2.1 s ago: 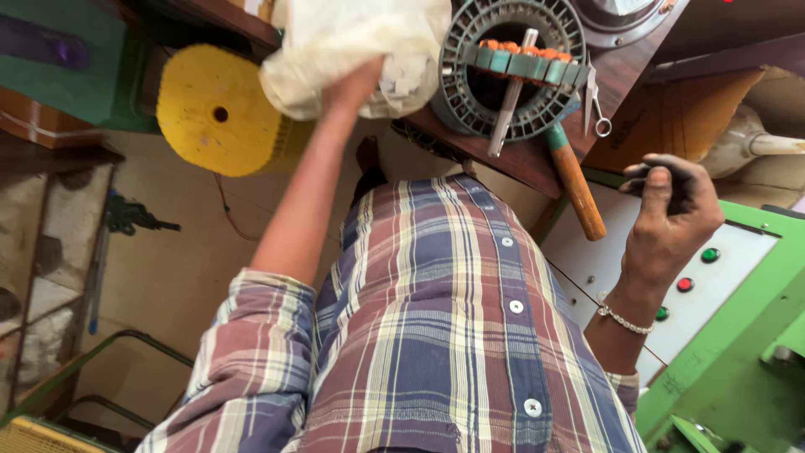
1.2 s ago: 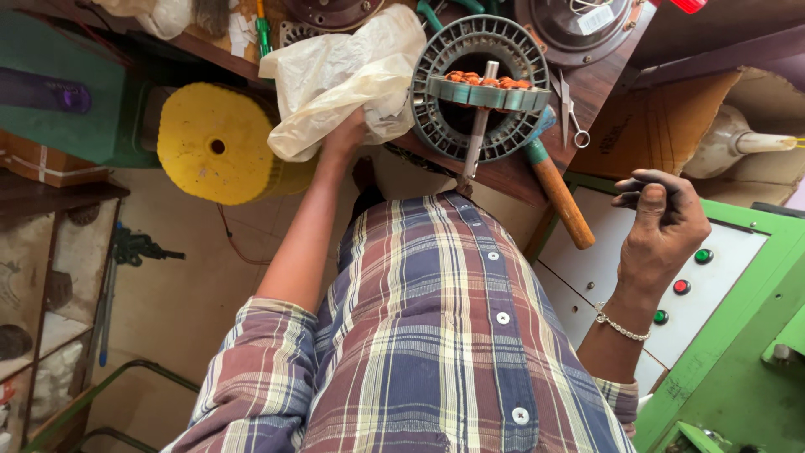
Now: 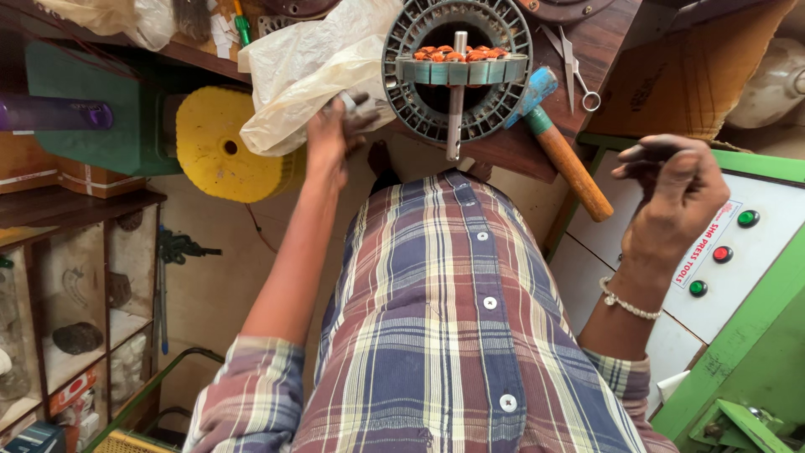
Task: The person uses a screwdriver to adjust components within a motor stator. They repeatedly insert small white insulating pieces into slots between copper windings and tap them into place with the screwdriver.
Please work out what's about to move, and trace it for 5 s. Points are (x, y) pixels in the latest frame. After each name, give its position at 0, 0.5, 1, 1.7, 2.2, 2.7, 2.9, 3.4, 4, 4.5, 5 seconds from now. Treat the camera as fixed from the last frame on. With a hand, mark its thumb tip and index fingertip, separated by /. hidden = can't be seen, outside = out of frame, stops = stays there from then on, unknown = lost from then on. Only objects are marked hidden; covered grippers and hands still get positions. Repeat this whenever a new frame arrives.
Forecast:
small white insulating piece: (348, 102) (421, 162) (442, 178) (447, 166) (458, 162) (447, 179) (446, 184) hidden hidden (472, 192) (479, 171)
small white plastic bag: (314, 76) (281, 98) stops
left hand: (337, 100)/(344, 95) (411, 160)/(411, 155) (435, 181)/(437, 174) (439, 173)/(437, 161) (451, 165)/(454, 147) (434, 181)/(438, 166) (438, 192)/(438, 180) (444, 188)/(440, 178) (452, 185)/(447, 172) (460, 203)/(467, 180) (454, 154)/(453, 94)
right hand: (694, 165)/(643, 154) (432, 179)/(435, 149) (445, 188)/(449, 178) (453, 171)/(453, 156) (465, 171)/(474, 153) (453, 184)/(459, 168) (452, 186)/(455, 179) (456, 192)/(462, 176) (455, 190)/(461, 170) (482, 187)/(485, 187) (478, 174)/(495, 168)

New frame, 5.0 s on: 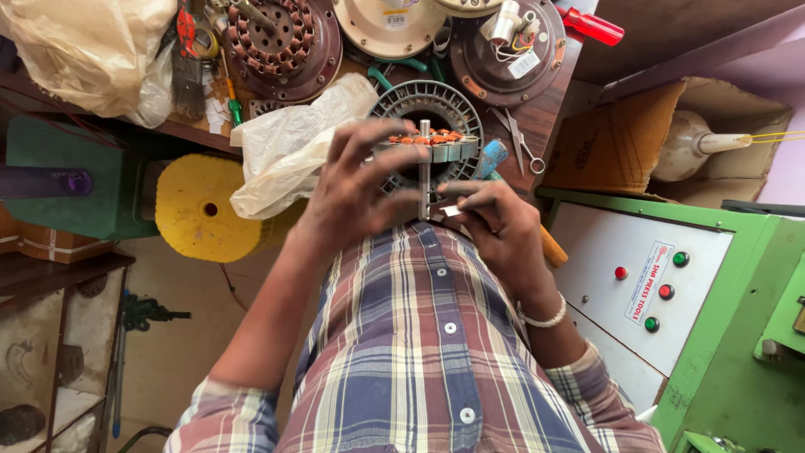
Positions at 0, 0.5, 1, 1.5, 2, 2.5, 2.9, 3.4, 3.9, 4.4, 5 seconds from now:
copper-wound stator with steel shaft: (428, 150) (421, 125) (410, 128) (415, 133) (411, 134) (412, 135) (415, 137) (417, 132) (414, 142) (424, 146) (429, 140)
small white insulating piece: (452, 210) (439, 175) (438, 182) (433, 172) (429, 177) (452, 145) (444, 151) (438, 142) (435, 153) (441, 153) (443, 148)
left hand: (428, 197)/(424, 147) (415, 142)/(424, 103) (421, 147)/(423, 77) (419, 150)/(426, 112) (412, 151)/(418, 114) (421, 151)/(421, 118) (421, 152)/(424, 119) (420, 152)/(430, 118) (417, 160)/(435, 117) (431, 160)/(428, 138) (431, 158)/(427, 134)
right hand: (450, 213)/(465, 207) (433, 177)/(443, 174) (432, 191)/(455, 180) (438, 172)/(445, 174) (434, 178)/(444, 169) (456, 144)/(470, 146) (461, 151)/(454, 148) (447, 148)/(450, 136) (446, 159)/(446, 149) stops

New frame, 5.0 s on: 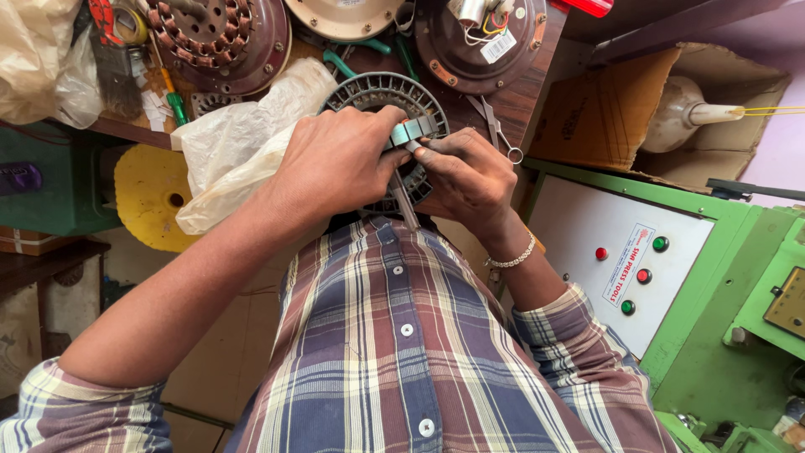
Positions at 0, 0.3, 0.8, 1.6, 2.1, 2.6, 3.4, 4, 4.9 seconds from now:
copper-wound stator with steel shaft: (398, 136) (396, 135) (399, 135) (396, 147) (393, 153) (400, 180) (400, 176) stops
left hand: (401, 156)/(396, 129) (402, 157)/(398, 124) (404, 157)/(390, 135) (409, 163)/(398, 141) (396, 172)/(407, 133) (403, 206)/(410, 138) (412, 188)/(381, 156) (412, 184)/(380, 154) (405, 180)/(376, 154)
right hand: (418, 164)/(418, 150) (417, 164)/(416, 149) (421, 161)/(417, 147) (434, 172)/(413, 161) (421, 178)/(406, 164) (416, 190)/(433, 152) (413, 193)/(413, 138) (416, 187)/(413, 140) (415, 178)/(418, 142)

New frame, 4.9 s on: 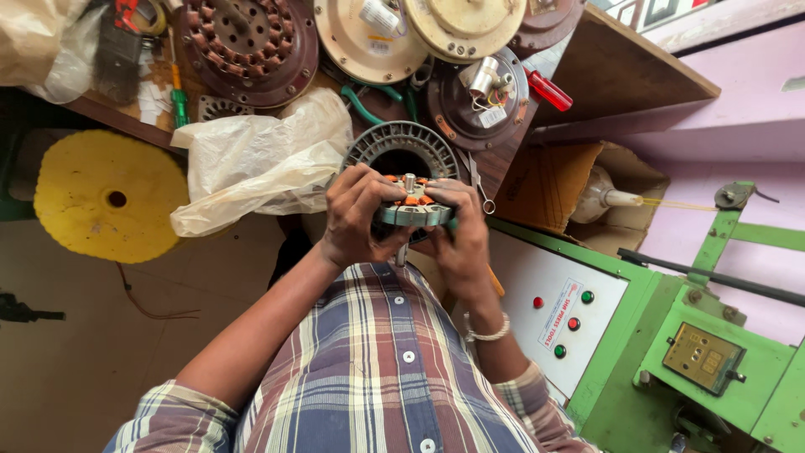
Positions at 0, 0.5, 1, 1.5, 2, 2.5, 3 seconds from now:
copper-wound stator with steel shaft: (410, 211) (414, 209) (415, 226) (420, 220) (420, 225) (419, 225) (413, 222)
left hand: (415, 219)/(398, 193) (417, 225)/(423, 201) (415, 242)/(423, 214) (413, 250)/(427, 216) (416, 256)/(430, 217) (420, 250)/(436, 209) (239, 43)/(220, 12)
right hand: (420, 220)/(430, 190) (454, 226)/(437, 190) (438, 169)/(424, 166) (439, 167)/(434, 163) (445, 167)/(440, 163) stops

